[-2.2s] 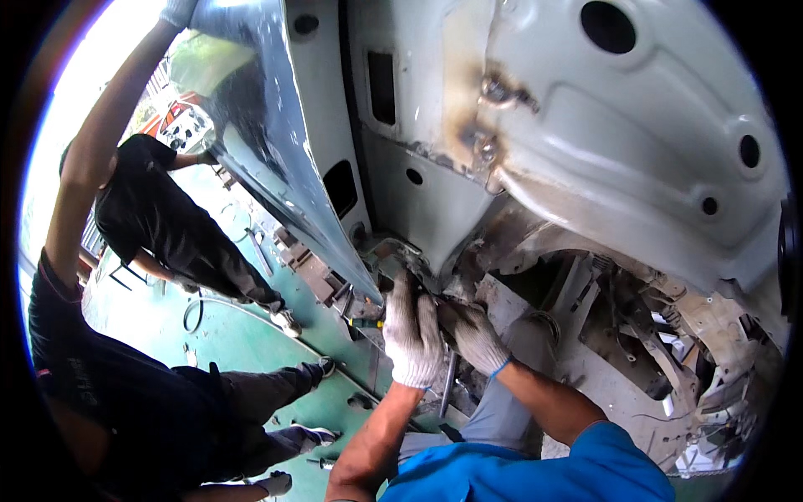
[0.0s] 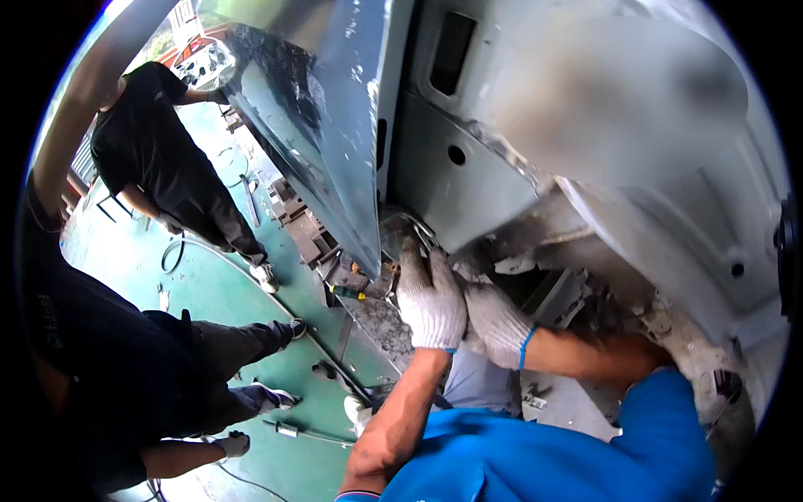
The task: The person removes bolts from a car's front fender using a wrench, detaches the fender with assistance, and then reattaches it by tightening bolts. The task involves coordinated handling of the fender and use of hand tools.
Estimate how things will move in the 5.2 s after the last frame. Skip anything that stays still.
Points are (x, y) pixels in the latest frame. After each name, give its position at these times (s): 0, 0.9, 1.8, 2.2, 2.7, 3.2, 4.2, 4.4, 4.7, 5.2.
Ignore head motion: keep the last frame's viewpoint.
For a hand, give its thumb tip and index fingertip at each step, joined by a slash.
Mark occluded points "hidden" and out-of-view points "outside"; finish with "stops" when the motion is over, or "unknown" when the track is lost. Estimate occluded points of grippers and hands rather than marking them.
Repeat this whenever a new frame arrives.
silver wrench: (437, 261) (431, 265) (450, 275) (438, 255) (453, 261) (436, 256) (435, 269) (431, 260) (414, 252) (455, 250)
left hand: (437, 251)/(415, 235) (437, 268)/(410, 236) (450, 248)/(429, 226) (441, 267)/(409, 235) (448, 244)/(423, 221) (441, 270)/(408, 234) (430, 254)/(421, 235) (435, 266)/(410, 236) (422, 267)/(405, 235) (443, 248)/(429, 231)
right hand: (450, 302)/(442, 300) (445, 326)/(437, 309) (458, 295)/(472, 319) (450, 310)/(443, 293) (460, 295)/(460, 294) (445, 316)/(452, 284) (451, 305)/(449, 270) (444, 317)/(447, 278) (404, 307)/(407, 286) (471, 268)/(469, 246)

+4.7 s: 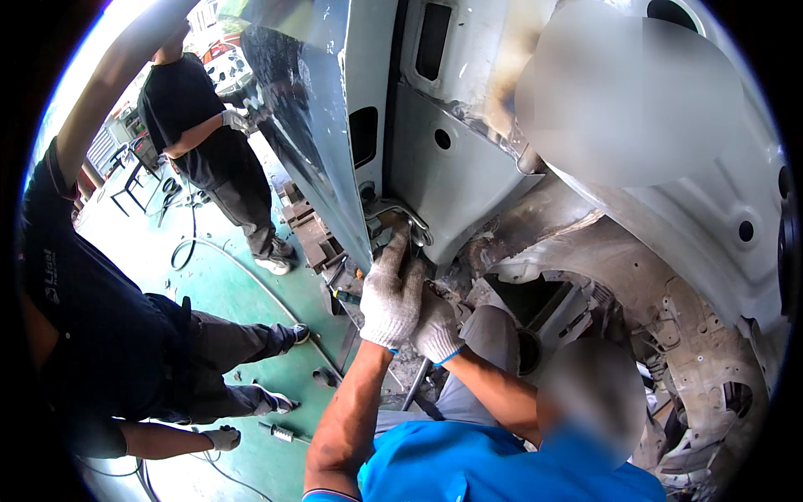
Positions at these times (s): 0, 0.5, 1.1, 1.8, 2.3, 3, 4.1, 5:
silver wrench: (413, 255) (442, 240) (426, 256) (446, 245) (416, 254) hidden (405, 247) (420, 255)
left hand: (415, 264)/(399, 232) (434, 242)/(422, 227) (429, 266)/(404, 235) (435, 249)/(424, 233) (422, 262)/(400, 233) (426, 248)/(414, 220) (417, 266)/(399, 233) (417, 258)/(396, 231)
right hand: (401, 310)/(404, 288) (457, 258)/(457, 237) (430, 314)/(435, 281) (456, 280)/(455, 253) (429, 311)/(432, 274) (443, 257)/(438, 233) (402, 310)/(403, 293) (444, 299)/(441, 269)

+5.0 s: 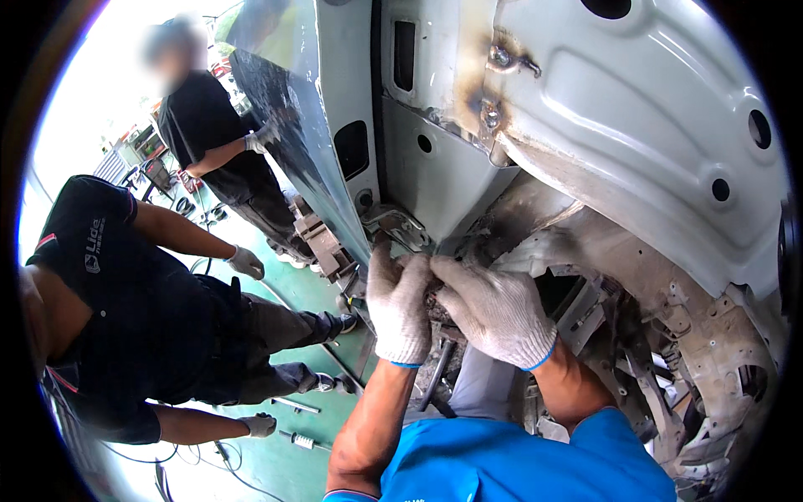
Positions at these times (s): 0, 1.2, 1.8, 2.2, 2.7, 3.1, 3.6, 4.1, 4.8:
silver wrench: (420, 254) (417, 252) (412, 257) (434, 246) (417, 244) (408, 253) (413, 257) (410, 252) (412, 260)
left hand: (419, 258)/(399, 234) (409, 257)/(401, 237) (422, 264)/(403, 236) (421, 251)/(414, 237) (409, 256)/(401, 237) (422, 266)/(399, 239) (426, 267)/(402, 233) (423, 261)/(398, 231) (403, 261)/(388, 236)
right hand: (445, 294)/(440, 267) (426, 292)/(422, 265) (411, 315)/(412, 291) (452, 272)/(453, 250) (438, 279)/(433, 257) (416, 316)/(419, 291) (394, 293)/(395, 272) (386, 293)/(385, 277) (425, 298)/(424, 277)

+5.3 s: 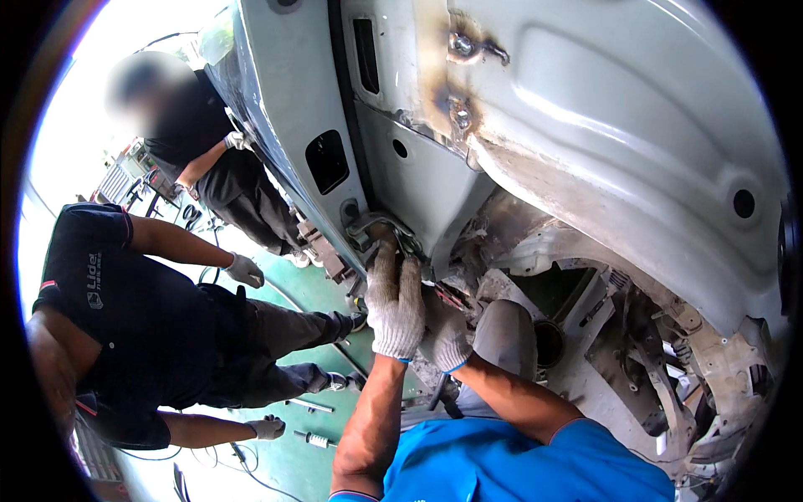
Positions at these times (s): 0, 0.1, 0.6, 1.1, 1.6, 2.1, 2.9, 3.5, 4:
silver wrench: (403, 255) (408, 255) (413, 260) (419, 265) (419, 271) (419, 279) (426, 267) (414, 274) (405, 249)
left hand: (410, 263)/(391, 243) (413, 264)/(392, 241) (393, 261)/(393, 243) (408, 261)/(390, 241) (406, 257)/(403, 241) (400, 263)/(393, 244) (406, 262)/(393, 243) (405, 273)/(390, 248) (408, 264)/(392, 241)
right hand: (411, 316)/(417, 295) (414, 315)/(418, 297) (389, 258)/(397, 246) (423, 318)/(426, 287) (398, 229)/(407, 214) (429, 323)/(431, 288) (442, 290)/(438, 265) (437, 312)/(434, 285) (397, 309)/(400, 286)

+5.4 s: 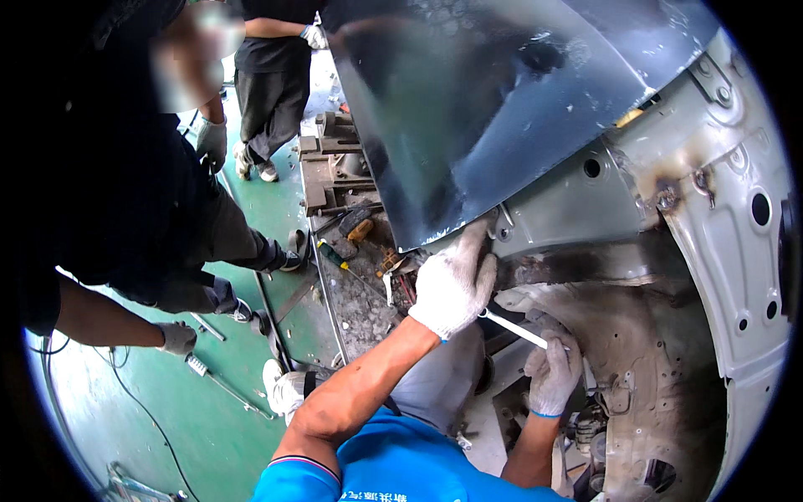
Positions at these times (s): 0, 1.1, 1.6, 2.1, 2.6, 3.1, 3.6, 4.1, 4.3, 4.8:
silver wrench: (512, 328) (452, 239) (437, 233) (443, 236) (450, 239) (493, 262) (491, 267) (438, 234) (432, 233) (448, 241)
left hand: (487, 259)/(479, 219) (469, 250)/(460, 217) (471, 246)/(457, 216) (471, 235)/(462, 216) (471, 253)/(459, 223) (473, 250)/(460, 227) (476, 254)/(466, 228) (471, 250)/(457, 216) (464, 253)/(452, 215) (473, 259)/(463, 220)
right hand: (554, 339)/(547, 334) (442, 295)/(451, 277) (400, 266)/(415, 248) (544, 243)/(544, 232) (429, 299)/(447, 272) (491, 298)/(496, 271) (486, 318)/(501, 287) (409, 272)/(428, 248) (401, 275)/(417, 255) (418, 283)/(424, 269)

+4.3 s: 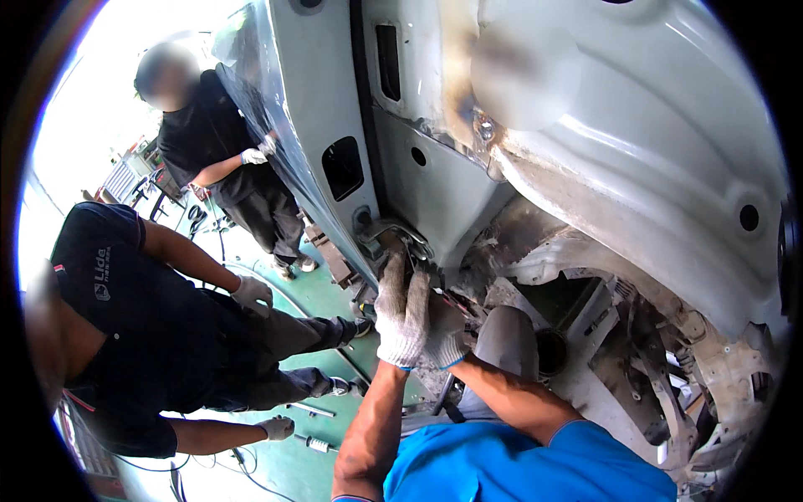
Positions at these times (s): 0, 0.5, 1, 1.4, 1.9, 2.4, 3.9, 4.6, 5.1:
silver wrench: (412, 264) (427, 263) (446, 278) (435, 276) (423, 260) (419, 292) (448, 285) (422, 227) (425, 275)
left hand: (418, 278)/(397, 251) (427, 279)/(408, 249) (436, 291)/(418, 252) (430, 296)/(418, 250) (422, 294)/(410, 250) (414, 306)/(403, 261) (422, 306)/(409, 259) (414, 306)/(402, 245) (418, 307)/(399, 249)
right hand: (403, 312)/(410, 288) (418, 312)/(420, 297) (449, 311)/(455, 305) (446, 312)/(458, 312) (427, 293)/(438, 291) (427, 336)/(431, 328) (458, 313)/(463, 296) (429, 263)/(439, 250) (438, 321)/(445, 301)

